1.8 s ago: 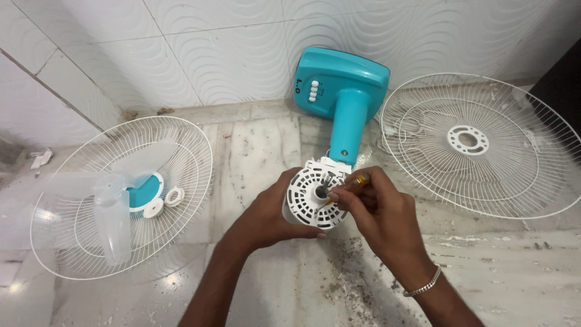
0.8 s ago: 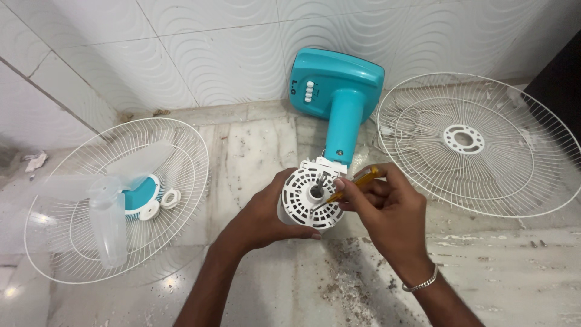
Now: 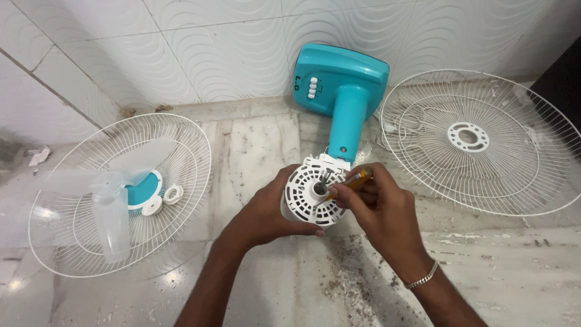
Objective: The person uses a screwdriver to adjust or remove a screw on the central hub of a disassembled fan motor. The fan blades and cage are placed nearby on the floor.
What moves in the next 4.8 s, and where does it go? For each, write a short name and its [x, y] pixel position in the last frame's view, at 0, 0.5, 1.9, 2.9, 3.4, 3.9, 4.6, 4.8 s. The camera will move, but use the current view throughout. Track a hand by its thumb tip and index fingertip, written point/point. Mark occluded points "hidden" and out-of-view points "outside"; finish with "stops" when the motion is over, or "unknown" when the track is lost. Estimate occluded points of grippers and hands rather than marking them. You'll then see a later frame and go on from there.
yellow-handled screwdriver: [343, 187] [339, 197] [347, 188] [358, 175] [347, 186] [346, 187] [339, 191] [340, 194]
right hand: [338, 189]/[346, 180] [339, 203]/[333, 194] [340, 186]/[356, 183] [355, 179]/[365, 167] [340, 187]/[353, 182] [338, 186]/[355, 186] [336, 199]/[338, 185] [338, 200]/[337, 190]

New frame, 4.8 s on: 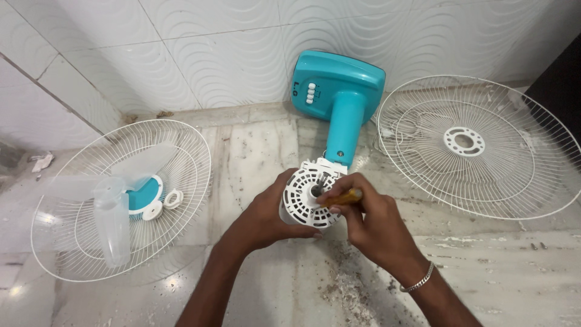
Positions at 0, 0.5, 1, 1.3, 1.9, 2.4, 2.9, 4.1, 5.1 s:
yellow-handled screwdriver: [339, 199] [352, 182] [345, 191] [345, 190] [336, 200] [346, 188] [345, 186] [347, 194] [345, 188]
right hand: [337, 205]/[336, 195] [346, 185]/[363, 164] [334, 192]/[354, 177] [333, 192]/[351, 178] [340, 204]/[334, 193] [346, 190]/[348, 176] [356, 176]/[348, 175] [360, 184]/[356, 183] [348, 188]/[353, 167]

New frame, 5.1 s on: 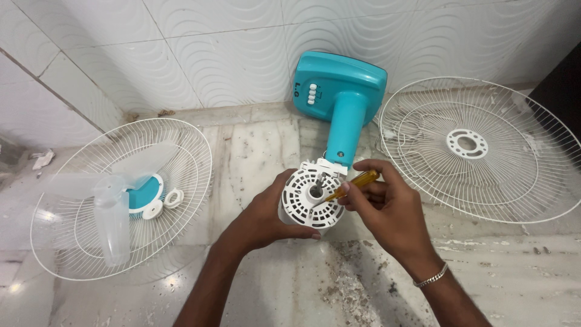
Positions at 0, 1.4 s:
right hand: [348, 189]/[354, 168] [330, 203]/[337, 173]

